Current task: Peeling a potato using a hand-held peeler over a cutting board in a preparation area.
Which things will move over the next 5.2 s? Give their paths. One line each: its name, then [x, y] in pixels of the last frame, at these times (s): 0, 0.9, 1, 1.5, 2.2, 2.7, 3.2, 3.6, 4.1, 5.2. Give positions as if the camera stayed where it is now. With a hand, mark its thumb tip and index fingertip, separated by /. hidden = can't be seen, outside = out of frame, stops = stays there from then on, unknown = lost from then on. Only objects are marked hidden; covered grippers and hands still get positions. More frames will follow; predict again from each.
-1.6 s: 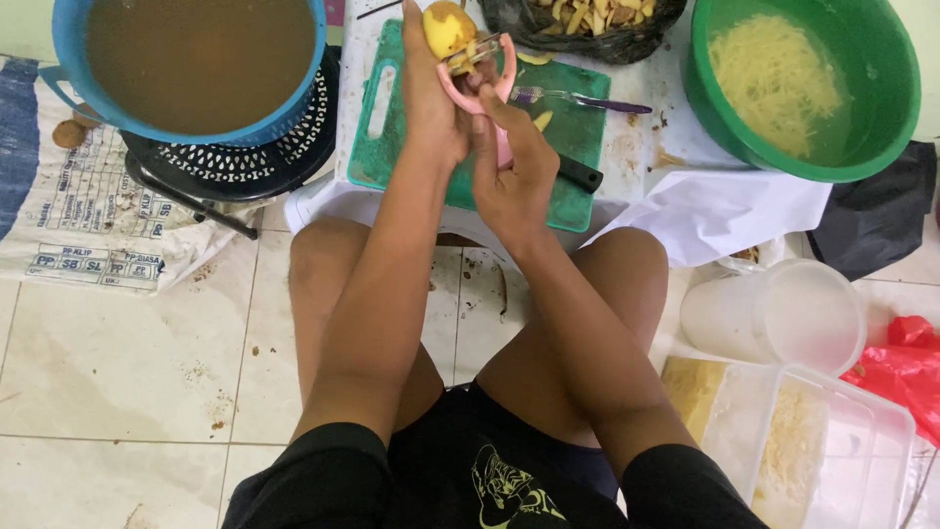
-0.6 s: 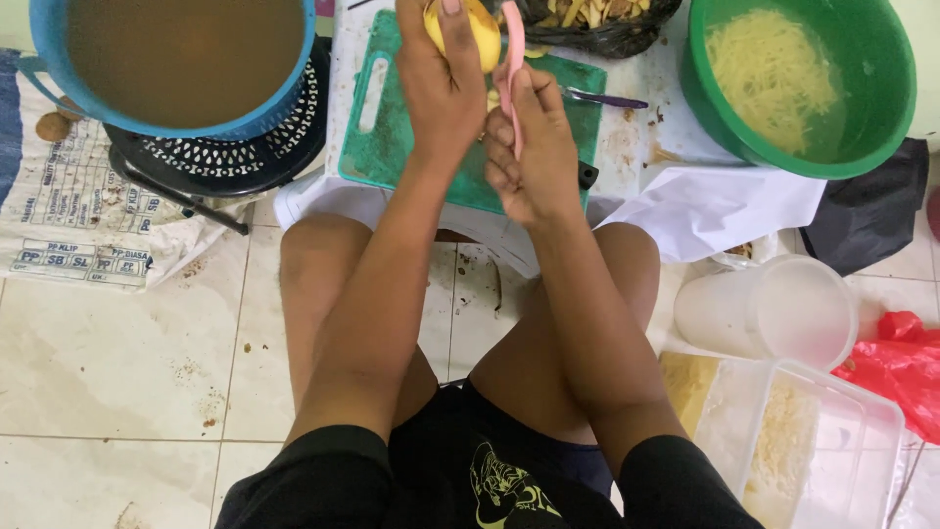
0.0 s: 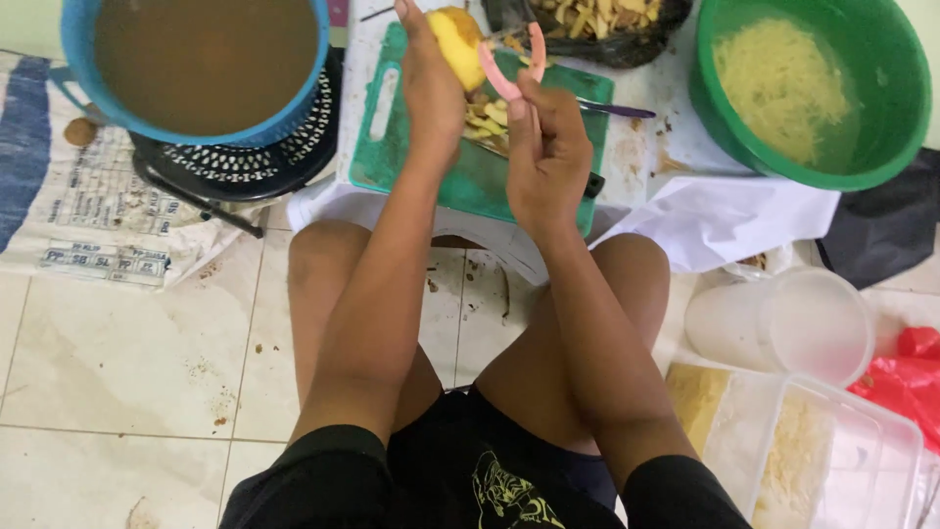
yellow potato: [457, 47] [456, 45] [459, 44] [476, 45] [477, 46] [482, 73] [482, 64] [481, 98] [467, 122] [438, 91]
pink Y-shaped peeler: [519, 91] [494, 96] [496, 94] [507, 85] [505, 86] [512, 84] [519, 92] [535, 110] [554, 112] [552, 106]
left hand: [400, 12]/[457, 44] [414, 18]/[448, 49] [420, 18]/[436, 67] [441, 12]/[451, 69] [439, 21]/[456, 82] [461, 31]/[446, 89] [468, 15]/[472, 42] [476, 54]/[452, 87] [452, 20]/[525, 125] [427, 2]/[485, 67]
right hand: [520, 110]/[516, 87] [486, 118]/[490, 88] [489, 113]/[492, 85] [502, 104]/[503, 78] [497, 101]/[499, 87] [519, 80]/[513, 96] [524, 92]/[511, 75] [537, 116]/[575, 64] [549, 122]/[542, 95] [552, 129]/[559, 112]

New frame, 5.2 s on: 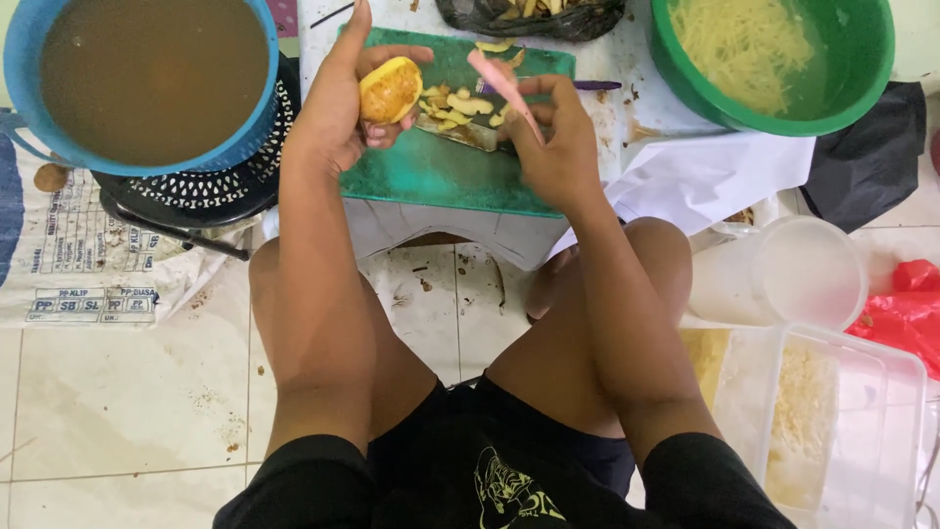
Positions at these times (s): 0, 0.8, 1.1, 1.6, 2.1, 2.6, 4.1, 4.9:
yellow potato: [389, 91] [393, 52] [401, 61] [402, 46] [391, 49] [389, 49] [390, 49] [407, 51]
pink Y-shaped peeler: [510, 91] [521, 79] [469, 101] [449, 102] [449, 104] [440, 98] [438, 96] [446, 98]
left hand: [361, 2]/[435, 60] [348, 10]/[407, 46] [352, 26]/[413, 68] [335, 19]/[410, 64] [327, 40]/[370, 9] [320, 35]/[374, 22] [323, 22]/[393, 32] [369, 27]/[399, 34]
right hand: [512, 114]/[517, 96] [528, 97]/[516, 78] [474, 120]/[474, 89] [455, 131]/[451, 102] [447, 135]/[449, 111] [439, 131]/[441, 110] [440, 125]/[434, 99] [444, 126]/[441, 101]

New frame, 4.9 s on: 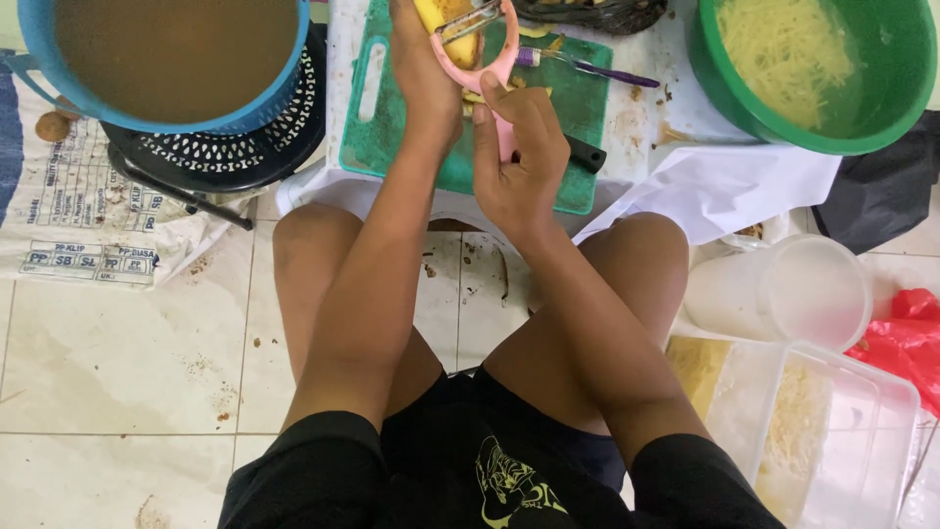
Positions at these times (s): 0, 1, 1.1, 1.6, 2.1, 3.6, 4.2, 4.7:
yellow potato: [448, 25] [435, 29] [448, 46] [431, 43] [445, 75] [467, 63] [465, 74] [458, 30]
pink Y-shaped peeler: [489, 78] [527, 70] [526, 72] [537, 97] [550, 58] [565, 68] [573, 63] [588, 44]
left hand: outside/[442, 6] outside/[451, 25] [487, 16]/[458, 49] outside/[448, 6] [448, 9]/[463, 58] [466, 9]/[516, 40] [469, 6]/[517, 69] outside/[473, 35]
right hand: [483, 108]/[484, 81] [544, 79]/[529, 69] [545, 79]/[530, 75] [564, 104]/[555, 123] [582, 81]/[565, 62] [587, 89]/[583, 65] [593, 89]/[594, 58] [585, 93]/[596, 50]

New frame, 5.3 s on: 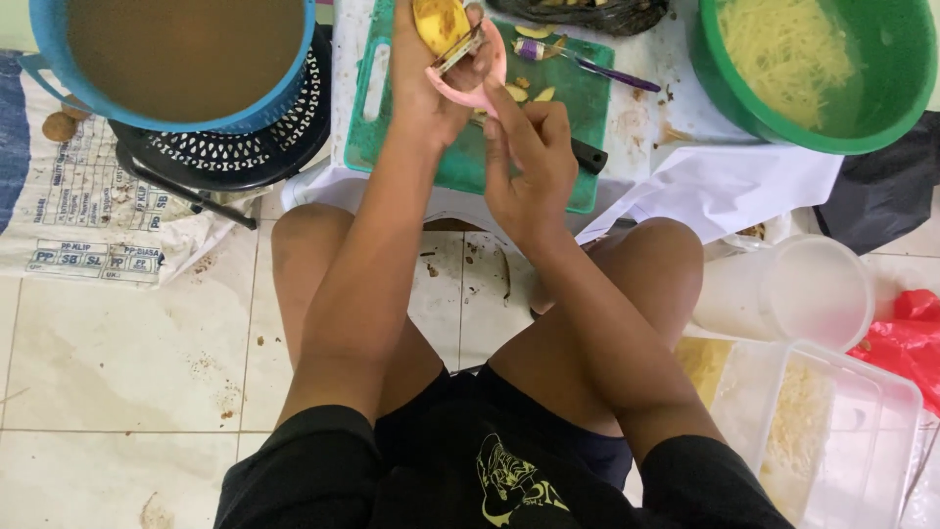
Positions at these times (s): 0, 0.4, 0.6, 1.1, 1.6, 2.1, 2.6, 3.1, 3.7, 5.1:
yellow potato: [442, 25] [441, 24] [440, 24] [458, 31] [458, 37] [478, 40] [479, 38] [492, 78] [465, 31] [479, 26]
pink Y-shaped peeler: [485, 93] [481, 88] [482, 87] [488, 80] [485, 94] [496, 87] [495, 78] [509, 58] [491, 81] [502, 65]
left hand: outside/[465, 19] outside/[459, 0] [404, 4]/[442, 2] [420, 5]/[453, 13] outside [488, 41]/outside [466, 24]/[476, 12] [474, 30]/[473, 80] outside/[467, 46] outside/[475, 4]
right hand: [498, 121]/[495, 85] [486, 118]/[492, 86] [481, 119]/[486, 88] [487, 112]/[493, 79] [480, 126]/[489, 98] [492, 116]/[498, 89] [490, 106]/[493, 78] [520, 86]/[509, 69] [494, 112]/[496, 78] [498, 99]/[506, 68]

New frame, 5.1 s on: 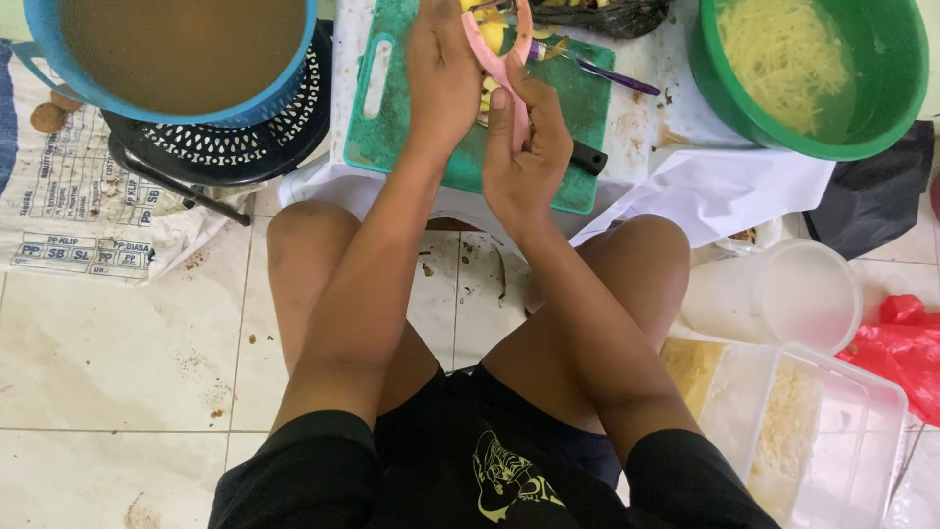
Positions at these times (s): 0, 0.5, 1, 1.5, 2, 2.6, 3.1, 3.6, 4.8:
yellow potato: [485, 23] [481, 22] [467, 25] [457, 43] [471, 54] [464, 56] [483, 85] [467, 59] [465, 51]
pink Y-shaped peeler: [507, 63] [501, 60] [487, 69] [492, 64] [493, 51] [573, 43] [549, 36] [579, 33] [504, 89]
left hand: outside/[482, 2] outside/[466, 21] outside/[474, 39] outside/[419, 52] outside/[459, 60] [479, 49]/[479, 51] [476, 110]/[497, 69] [450, 90]/[501, 27] [501, 79]/[491, 60]
right hand: [503, 97]/[511, 67] [493, 91]/[500, 59] [484, 99]/[487, 70] [495, 88]/[491, 67] [506, 78]/[496, 55] [575, 54]/[563, 40] [527, 61]/[540, 28] [541, 52]/[581, 16] [505, 107]/[504, 83]

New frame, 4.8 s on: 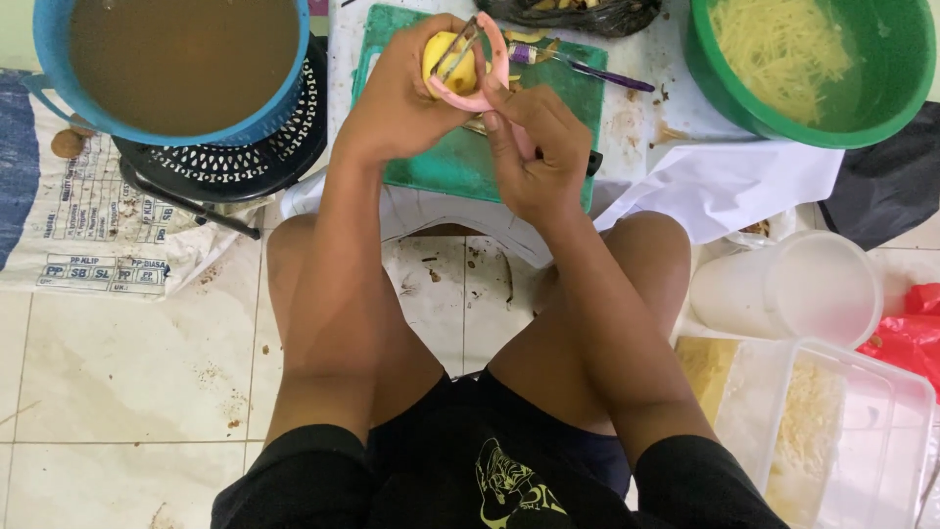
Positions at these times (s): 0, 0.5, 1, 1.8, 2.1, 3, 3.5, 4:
yellow potato: [449, 62] [459, 49] [467, 48] [466, 52] [464, 48] [434, 27] [440, 35] [227, 31]
pink Y-shaped peeler: [489, 97] [490, 88] [505, 69] [496, 85] [490, 89] [518, 114] [517, 117] [510, 116]
left hand: [487, 87]/[476, 70] [487, 74]/[477, 40] [507, 48]/[474, 22] [433, 12]/[477, 32] [429, 15]/[474, 31] [421, 0]/[448, 11] [433, 0]/[418, 14] [250, 29]/outside
right hand: [491, 115]/[489, 92] [487, 108]/[490, 79] [509, 94]/[512, 61] [496, 106]/[499, 77] [490, 108]/[493, 78] [529, 129]/[521, 90] [522, 117]/[520, 95] [557, 132]/[559, 116]

